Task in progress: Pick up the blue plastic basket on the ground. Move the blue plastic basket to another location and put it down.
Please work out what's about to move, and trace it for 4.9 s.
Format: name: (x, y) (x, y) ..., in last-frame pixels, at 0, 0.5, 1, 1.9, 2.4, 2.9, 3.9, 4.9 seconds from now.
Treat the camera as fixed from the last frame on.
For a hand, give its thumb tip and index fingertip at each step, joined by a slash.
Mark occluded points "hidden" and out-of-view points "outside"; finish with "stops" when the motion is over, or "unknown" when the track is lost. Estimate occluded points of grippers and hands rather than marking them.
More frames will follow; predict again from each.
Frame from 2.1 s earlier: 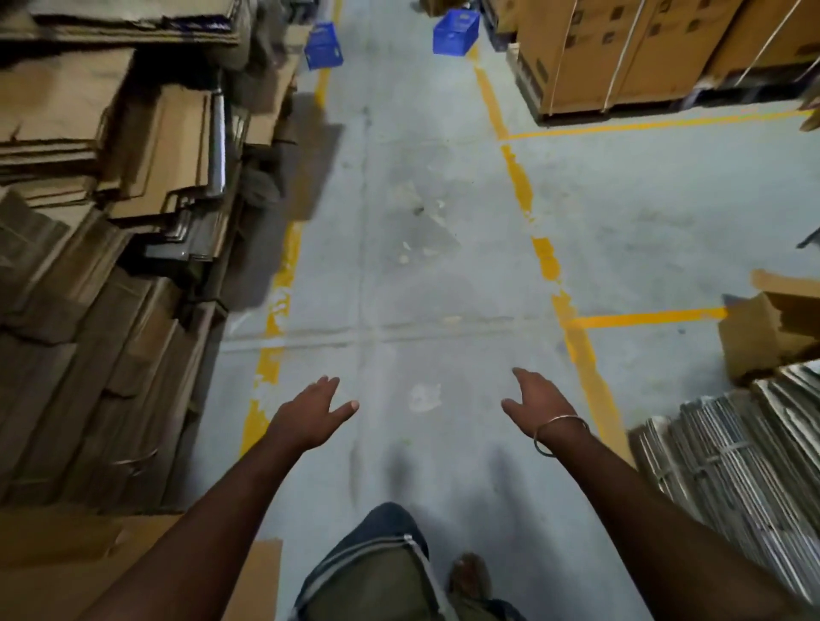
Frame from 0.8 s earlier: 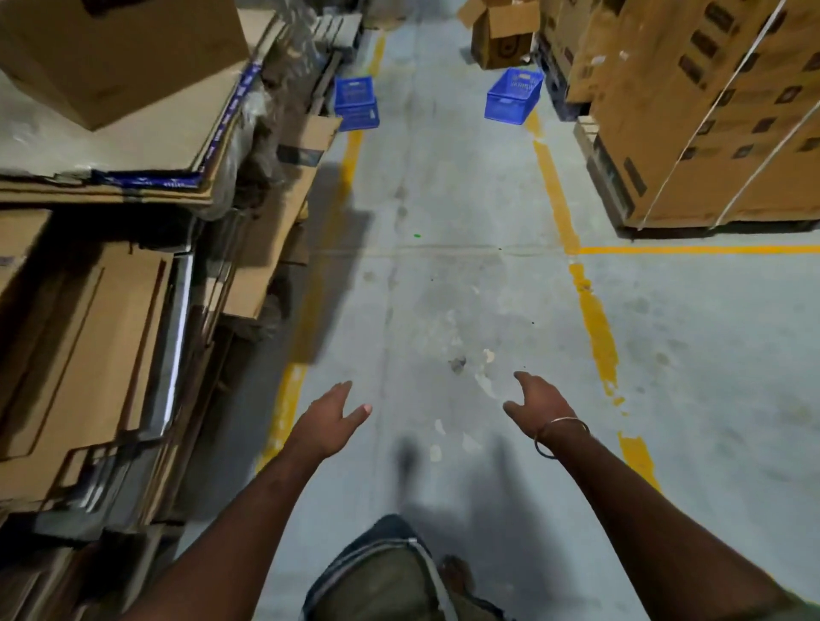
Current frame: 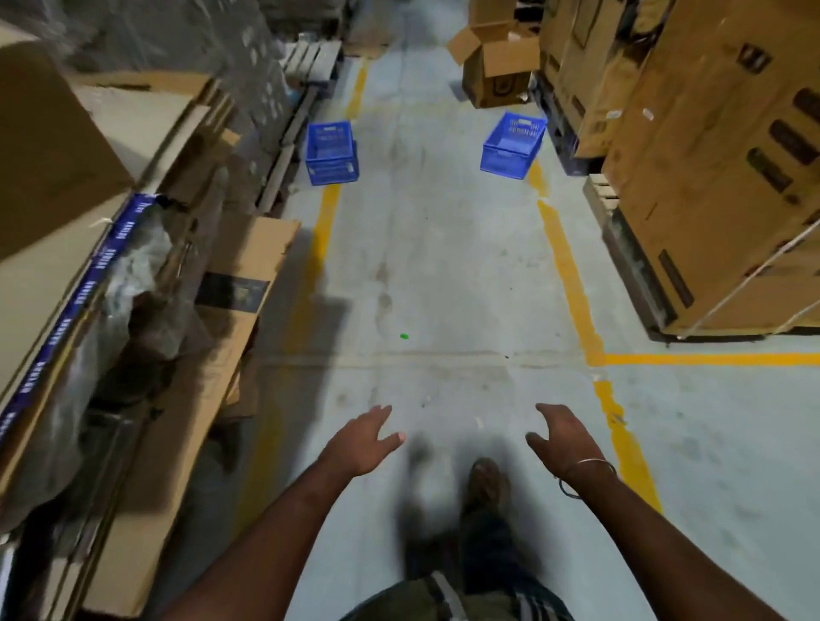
blue plastic basket: (332, 152) (332, 152) (332, 152) (332, 152) (332, 152) (332, 152) (330, 150) (341, 168)
left hand: (401, 433)/(386, 405) (400, 255)/(384, 250) (378, 170)/(364, 173) (347, 88)/(335, 96) (322, 60)/(312, 72) (326, 75)/(319, 86) (335, 152)/(336, 160) (343, 168)/(340, 172)
right hand: (531, 437)/(541, 409) (500, 248)/(504, 236) (457, 145)/(461, 135) (390, 64)/(389, 61) (353, 44)/(349, 44) (337, 62)/(329, 65) (354, 131)/(350, 135) (345, 134)/(336, 137)

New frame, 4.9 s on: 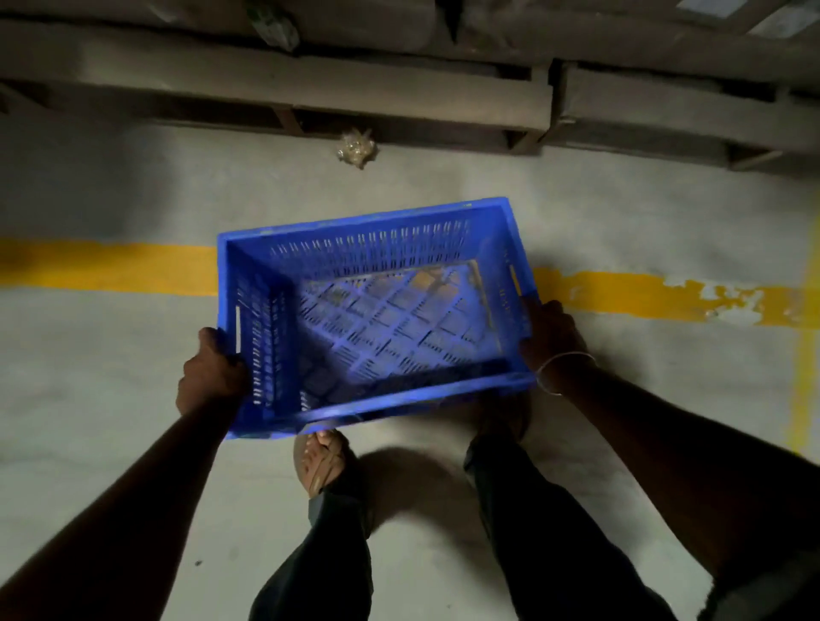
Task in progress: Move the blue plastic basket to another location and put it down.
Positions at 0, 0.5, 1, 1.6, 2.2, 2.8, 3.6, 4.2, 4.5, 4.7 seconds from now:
blue plastic basket: (381, 320) (189, 465) hidden hidden hidden hidden hidden hidden hidden hidden
left hand: (236, 364)/(221, 350) outside unknown
right hand: (522, 346)/(527, 300) (688, 547)/(617, 308) unknown

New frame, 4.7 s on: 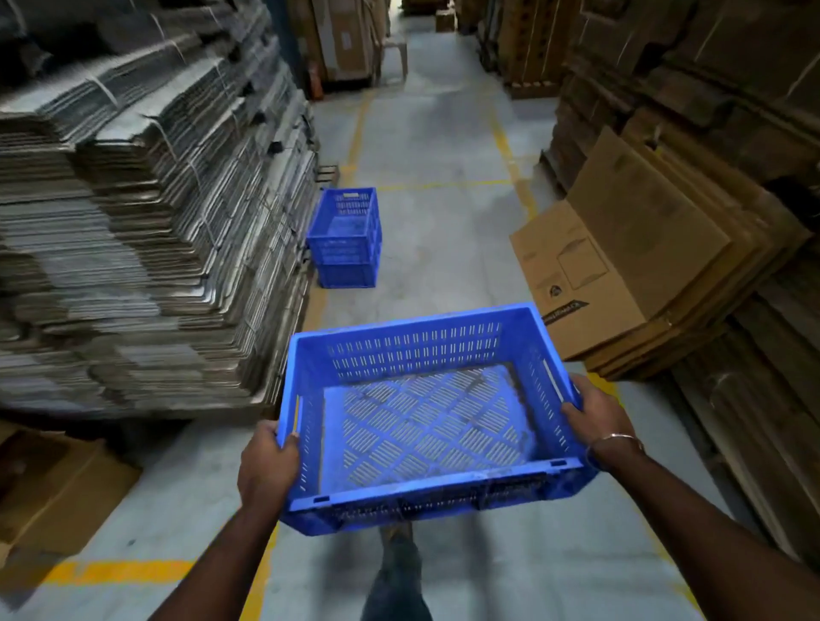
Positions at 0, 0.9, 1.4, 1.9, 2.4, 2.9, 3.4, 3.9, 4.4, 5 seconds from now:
blue plastic basket: (428, 420) (401, 198) (405, 143) (407, 120) (402, 100) (371, 113) (349, 126) (336, 153) (332, 167) (332, 167)
left hand: (293, 437)/(283, 439) (329, 220)/(323, 221) (345, 173)/(340, 173) (356, 146)/(351, 147) (359, 131)/(357, 131) (341, 145)/(341, 148) (347, 160)/(343, 158) (346, 190)/(340, 188) (344, 201)/(338, 205) (342, 203)/(335, 203)
right hand: (562, 411)/(564, 385) (483, 223)/(490, 214) (470, 164)/(472, 160) (464, 141)/(467, 141) (444, 112)/(447, 109) (405, 117)/(405, 118) (370, 125)/(369, 126) (359, 148)/(356, 147) (355, 161)/(354, 157) (355, 162)/(355, 159)

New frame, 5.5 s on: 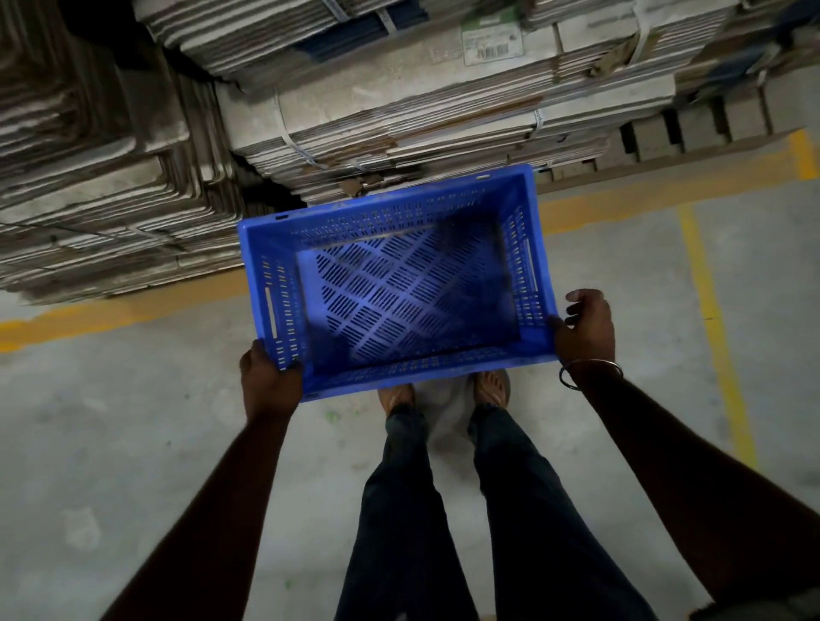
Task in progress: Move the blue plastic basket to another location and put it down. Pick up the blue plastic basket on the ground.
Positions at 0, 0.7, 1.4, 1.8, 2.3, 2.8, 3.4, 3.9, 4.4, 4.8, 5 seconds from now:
blue plastic basket: (400, 284) (539, 269) stops
left hand: (299, 369)/(272, 352) (497, 340)/(504, 297) outside outside outside outside outside outside outside outside outside
right hand: (551, 320)/(566, 304) (721, 403)/(731, 367) outside outside outside outside outside outside outside outside outside

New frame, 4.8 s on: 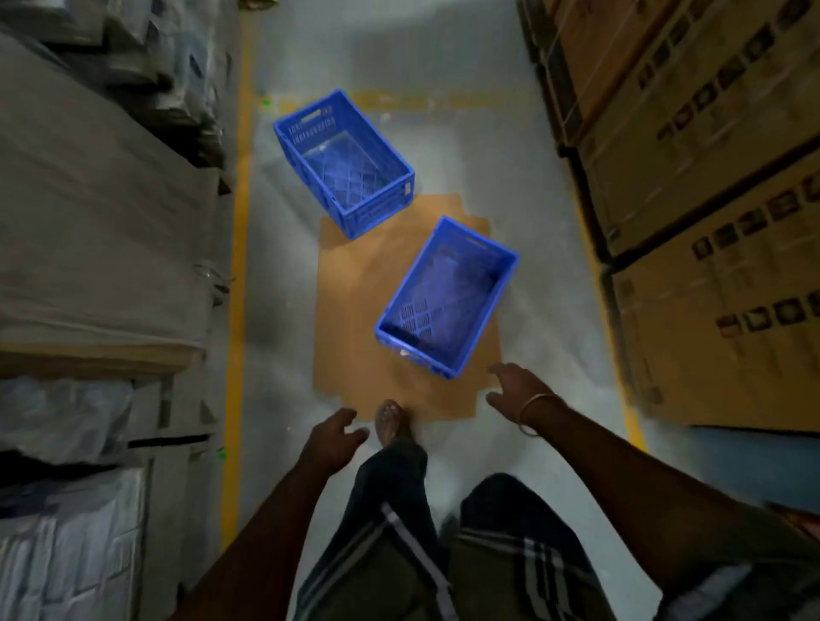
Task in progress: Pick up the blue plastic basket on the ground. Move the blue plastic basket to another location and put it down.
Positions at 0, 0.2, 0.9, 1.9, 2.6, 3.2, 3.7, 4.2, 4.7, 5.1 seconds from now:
blue plastic basket: (446, 297) (446, 297) (439, 297) (422, 316) (295, 470) outside outside outside outside outside
left hand: (368, 430)/(356, 412) (385, 374)/(372, 364) (436, 337)/(417, 352) (362, 353)/(352, 344) outside outside outside outside unknown
right hand: (489, 396)/(493, 367) (489, 321)/(488, 304) (500, 258)/(501, 245) (504, 263)/(496, 251) (383, 318)/(352, 310) outside outside outside unknown

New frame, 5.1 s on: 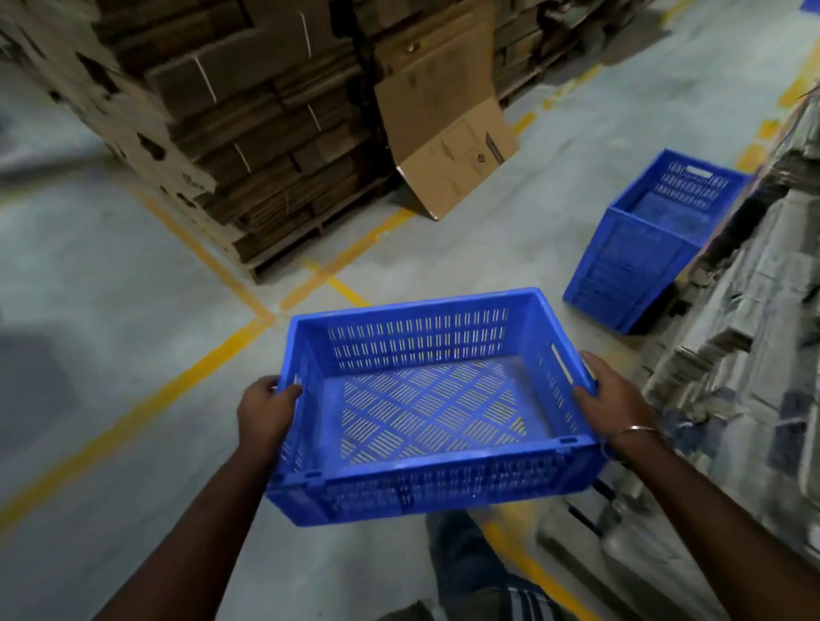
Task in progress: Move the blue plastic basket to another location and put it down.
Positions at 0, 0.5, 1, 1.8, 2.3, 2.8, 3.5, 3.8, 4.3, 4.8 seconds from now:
blue plastic basket: (429, 408) (436, 226) (460, 131) (585, 60) (633, 59) (671, 78) (705, 97) (697, 113) (695, 125) (716, 125)
left hand: (300, 384)/(297, 382) (344, 207)/(342, 205) (397, 109)/(395, 110) (546, 38)/(545, 39) (641, 25)/(638, 30) (705, 44)/(698, 50) (743, 72)/(746, 73) (735, 86)/(739, 92) (694, 96)/(706, 97) (722, 93)/(731, 95)
right hand: (576, 390)/(580, 354) (540, 224)/(544, 218) (536, 137)/(546, 138) (638, 76)/(651, 75) (644, 91)/(655, 91) (654, 112)/(655, 113) (657, 124)/(669, 132) (643, 139)/(656, 148) (638, 146)/(648, 150) (648, 149)/(661, 157)

